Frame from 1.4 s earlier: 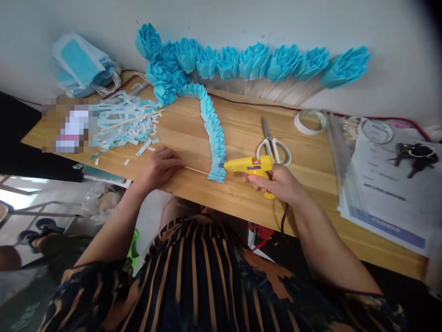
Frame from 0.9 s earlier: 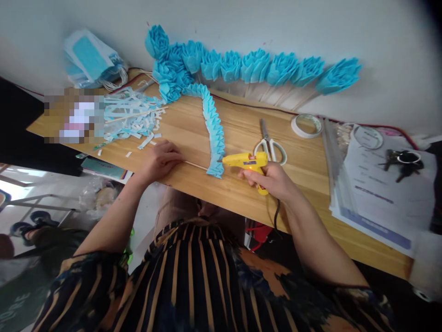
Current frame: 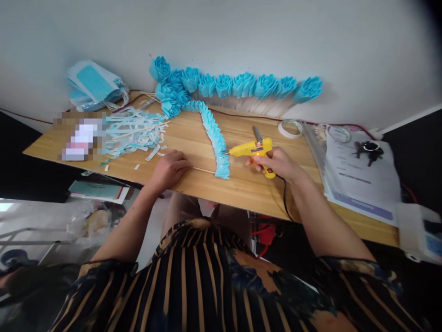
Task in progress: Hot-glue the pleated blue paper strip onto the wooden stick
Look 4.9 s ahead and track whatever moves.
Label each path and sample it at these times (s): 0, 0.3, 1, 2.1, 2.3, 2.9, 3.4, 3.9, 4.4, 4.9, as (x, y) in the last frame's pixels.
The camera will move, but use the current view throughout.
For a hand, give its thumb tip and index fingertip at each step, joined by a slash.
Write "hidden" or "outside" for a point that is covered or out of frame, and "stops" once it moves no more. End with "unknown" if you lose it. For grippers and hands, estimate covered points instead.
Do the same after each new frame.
yellow hot glue gun: (253, 149) (250, 146) (250, 152) (248, 155) (246, 156) (253, 154) (251, 155) (252, 156) (249, 160) (250, 159)
right hand: (250, 158)/(248, 164) (247, 154)/(246, 160) (247, 160)/(245, 166) (245, 162)/(245, 168) (243, 165)/(244, 170) (252, 161)/(251, 165) (249, 162)/(248, 170) (251, 161)/(251, 167) (247, 167)/(246, 172) (249, 166)/(248, 172)

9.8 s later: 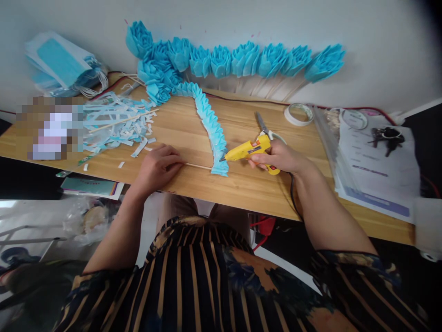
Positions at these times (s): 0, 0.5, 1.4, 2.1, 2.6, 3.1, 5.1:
yellow hot glue gun: (252, 149) (252, 150) (257, 140) (263, 129) (258, 136) (254, 142) hidden
right hand: (249, 160)/(253, 165) (249, 160)/(251, 165) (255, 148)/(253, 158) (259, 140)/(253, 147) (255, 149)/(253, 155) (250, 154)/(249, 160) unknown

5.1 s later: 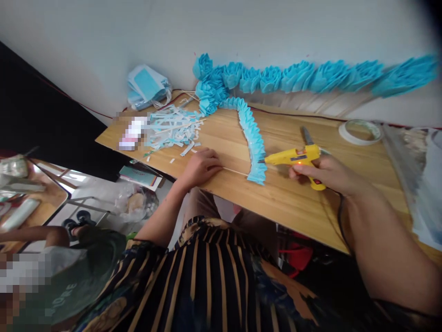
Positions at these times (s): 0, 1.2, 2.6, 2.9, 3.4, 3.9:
yellow hot glue gun: hidden (306, 148) (304, 140) (303, 149) (299, 151) (296, 153)

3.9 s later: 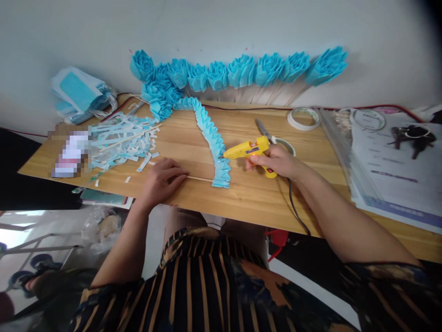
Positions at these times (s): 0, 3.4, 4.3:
yellow hot glue gun: (250, 149) (249, 146) (256, 134)
thin wooden stick: (193, 177) (185, 174) (185, 174)
left hand: (186, 173)/(188, 174) (182, 157)/(192, 147) (201, 161)/(209, 155)
right hand: (246, 159)/(248, 168) (244, 154)/(242, 162) (256, 140)/(249, 149)

